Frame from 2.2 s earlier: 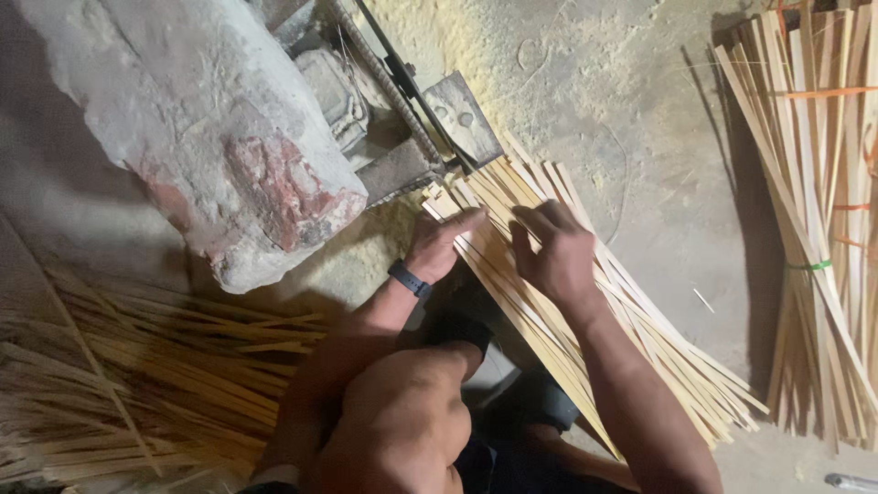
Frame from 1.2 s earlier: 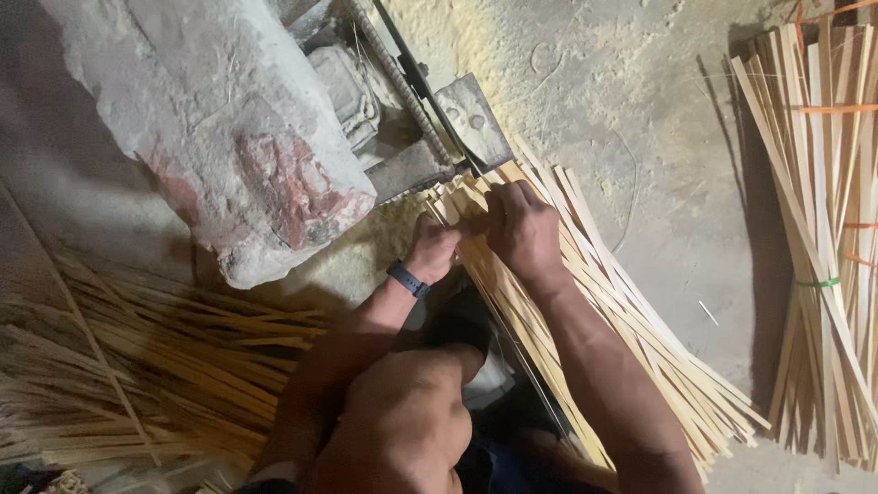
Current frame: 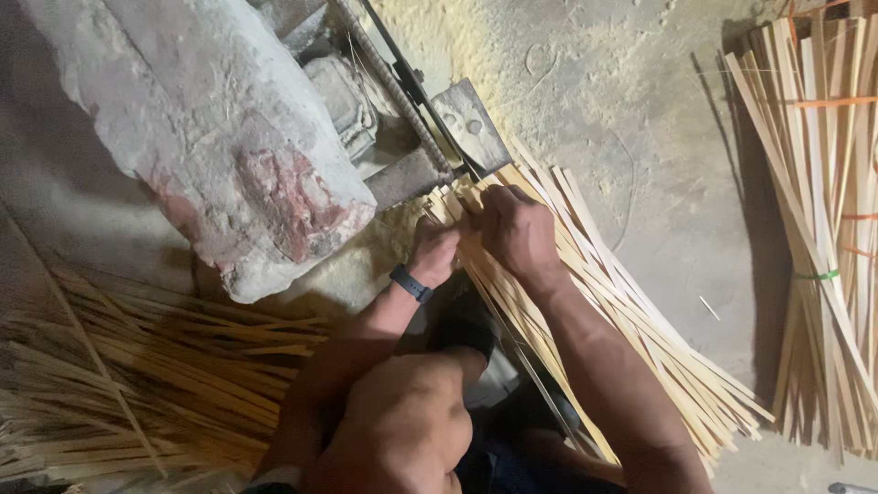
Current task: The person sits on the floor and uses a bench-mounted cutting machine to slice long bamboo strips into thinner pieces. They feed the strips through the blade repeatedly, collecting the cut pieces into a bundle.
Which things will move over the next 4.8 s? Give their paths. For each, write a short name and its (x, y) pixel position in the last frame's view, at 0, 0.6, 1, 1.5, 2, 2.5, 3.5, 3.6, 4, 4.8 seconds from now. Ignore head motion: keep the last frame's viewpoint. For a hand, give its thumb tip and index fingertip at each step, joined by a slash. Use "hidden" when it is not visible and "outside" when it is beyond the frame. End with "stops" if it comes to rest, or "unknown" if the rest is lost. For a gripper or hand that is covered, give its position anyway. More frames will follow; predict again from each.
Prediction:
handful of bamboo strips: (521, 318) (527, 317) (527, 318) (520, 330) (517, 326) (530, 330) (542, 325) (539, 323) (535, 322) (534, 328)
left hand: (471, 227)/(477, 223) (474, 232)/(483, 224) (475, 230)/(485, 223) (459, 246)/(461, 243) (454, 237)/(450, 250) (467, 251)/(467, 239) (492, 224)/(503, 223) (489, 228)/(500, 222) (480, 226)/(489, 223) (459, 237)/(477, 220)
right hand: (487, 202)/(491, 211) (507, 221)/(508, 218) (517, 233)/(514, 225) (521, 250)/(525, 230) (536, 236)/(536, 235) (551, 247)/(549, 243) (538, 252)/(535, 242) (527, 242)/(523, 234) (498, 220)/(499, 210) (513, 214)/(508, 220)

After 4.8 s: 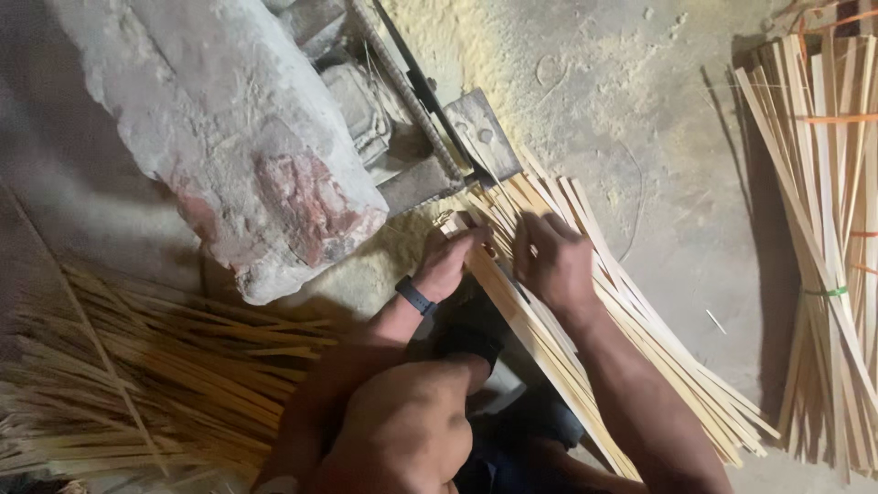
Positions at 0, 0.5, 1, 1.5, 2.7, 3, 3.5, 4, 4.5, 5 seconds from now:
left hand: (465, 243)/(484, 227) (489, 233)/(495, 220) (493, 243)/(498, 243) (495, 236)/(502, 230) (483, 235)/(491, 224) (482, 235)/(502, 222) (476, 236)/(473, 226) (497, 232)/(507, 226) (484, 228)/(499, 221) (486, 230)/(486, 224)
right hand: (522, 222)/(517, 228) (496, 221)/(505, 219) (518, 233)/(519, 233) (535, 265)/(539, 248) (504, 214)/(504, 218) (534, 255)/(534, 242) (489, 213)/(499, 215) (538, 263)/(528, 253) (528, 241)/(530, 232) (519, 240)/(523, 228)

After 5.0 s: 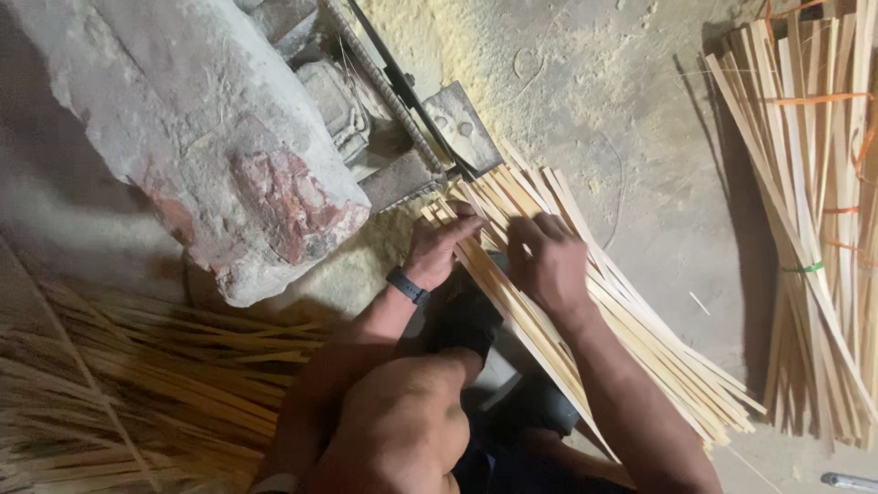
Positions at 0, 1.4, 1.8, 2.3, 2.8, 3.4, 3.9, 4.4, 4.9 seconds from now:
handful of bamboo strips: (521, 316) (506, 293) (525, 318) stops
left hand: (471, 225)/(471, 219) (459, 233)/(478, 215) (484, 224)/(489, 221) (477, 225)/(481, 219) (471, 221)/(479, 217) (475, 233)/(481, 225) (483, 232)/(487, 230) (472, 232)/(480, 222) (485, 225)/(485, 222)
right hand: (504, 232)/(507, 220) (492, 242)/(500, 234) (527, 260)/(524, 259) (515, 232)/(513, 221) (487, 218)/(489, 211) (489, 214)/(488, 215) (519, 261)/(519, 242) (501, 218)/(498, 211) (515, 260)/(515, 246)

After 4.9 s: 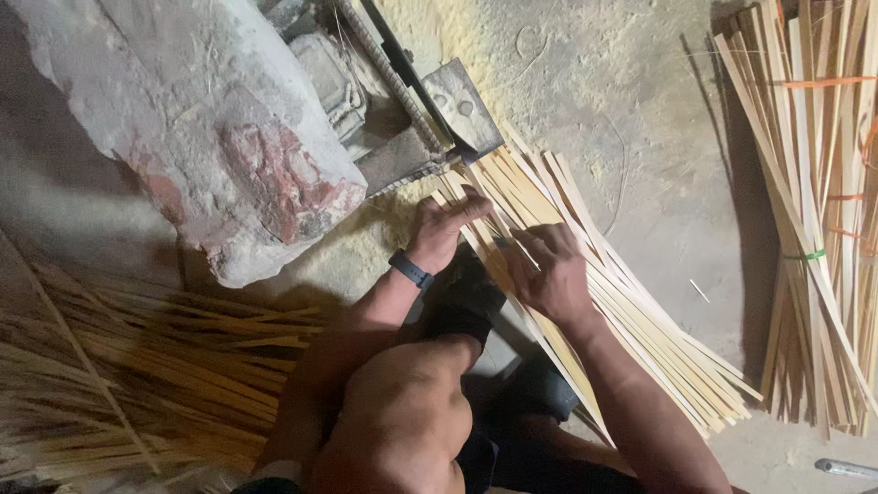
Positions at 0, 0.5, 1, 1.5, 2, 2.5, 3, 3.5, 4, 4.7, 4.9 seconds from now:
left hand: (485, 209)/(485, 206) (470, 211)/(477, 206) (475, 207)/(483, 197) (480, 208)/(482, 199) (475, 210)/(478, 202) (476, 204)/(480, 188) (484, 207)/(484, 197) (471, 220)/(479, 201) (483, 202)/(480, 194) (471, 203)/(477, 199) (483, 198)/(485, 190)
right hand: (515, 245)/(516, 230) (484, 195)/(485, 193) (502, 216)/(503, 203) (518, 234)/(522, 214) (473, 186)/(480, 184) (508, 221)/(508, 223) (512, 215)/(513, 203) (488, 188)/(488, 198) (517, 247)/(515, 232) (492, 195)/(494, 192) (526, 250)/(534, 236)

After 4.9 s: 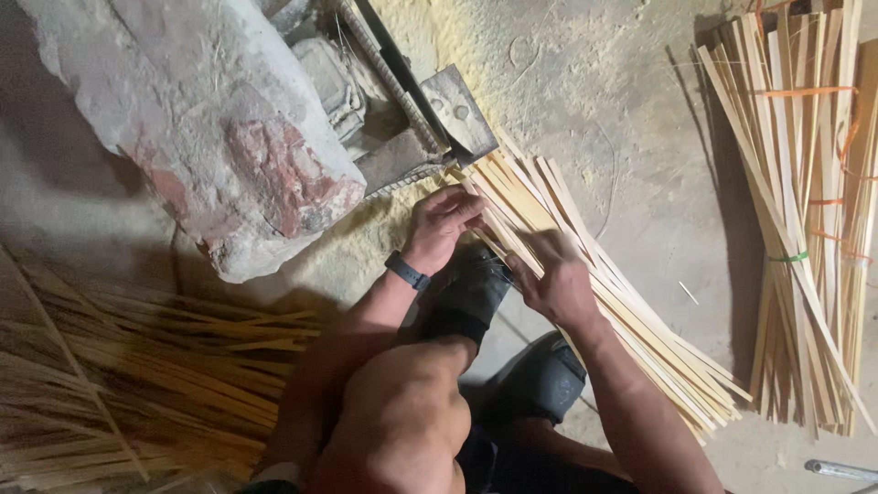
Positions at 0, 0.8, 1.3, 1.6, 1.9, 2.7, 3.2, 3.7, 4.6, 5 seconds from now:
loose bunch of bamboo strips: (604, 295) (597, 283) (604, 303) (608, 324) (629, 369) outside outside hidden hidden hidden
bundle of bamboo slats: (779, 232) (779, 232) (779, 232) (779, 232) (779, 232) (779, 232) (779, 232) (779, 232) (780, 227) (740, 232)
green tie: (789, 258) (789, 258) (789, 258) (789, 258) (789, 258) (789, 258) (789, 258) (789, 258) (789, 258) (762, 311)
left hand: (475, 202)/(477, 194) (504, 239)/(503, 223) (560, 272)/(589, 259) (554, 278)/(577, 273) (577, 308)/(602, 306) (677, 385)/(740, 374) (590, 352)/(618, 334) (574, 349)/(598, 332) (530, 313)/(545, 285) (534, 306)/(547, 259)
right hand: (518, 251)/(525, 237) (538, 292)/(588, 220) (547, 292)/(589, 282) (563, 292)/(579, 286) (584, 311)/(590, 308) outside outside (646, 478)/(657, 469) (779, 304)/(829, 295) (744, 364)/(739, 347)

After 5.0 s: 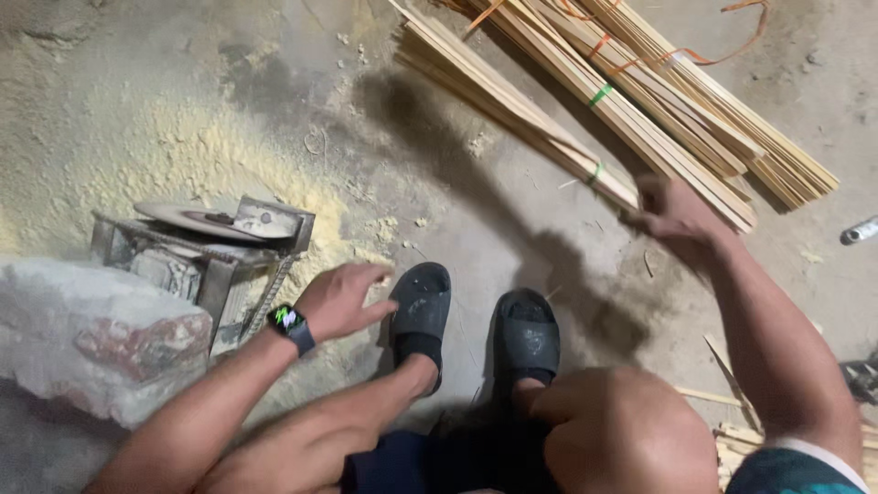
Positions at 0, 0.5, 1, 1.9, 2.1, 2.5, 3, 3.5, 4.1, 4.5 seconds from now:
bundle of bamboo slats: (542, 130) (441, 263) (432, 263) (405, 251) (406, 255) (422, 259) (417, 264) (396, 276) (421, 289) (445, 298)
green tie: (594, 174) (534, 323) (512, 301) (498, 273) (501, 275) (528, 269) (517, 297) (518, 320) (621, 197) (477, 5)
left hand: (391, 310)/(385, 269) (374, 214)/(380, 187) (349, 222)/(342, 193) (338, 231)/(330, 209) (336, 237)/(329, 219) (346, 238)/(337, 229) (331, 238)/(329, 227) (323, 254)/(320, 245) (336, 269)/(331, 257) (388, 265)/(388, 258)
right hand: (628, 222)/(625, 210) (578, 342)/(579, 323) (538, 318)/(550, 282) (523, 274)/(523, 258) (526, 273)/(525, 268) (600, 212)/(595, 208) (520, 311)/(515, 281) (514, 333)/(512, 326) (628, 196)/(614, 206) (439, 279)/(430, 214)

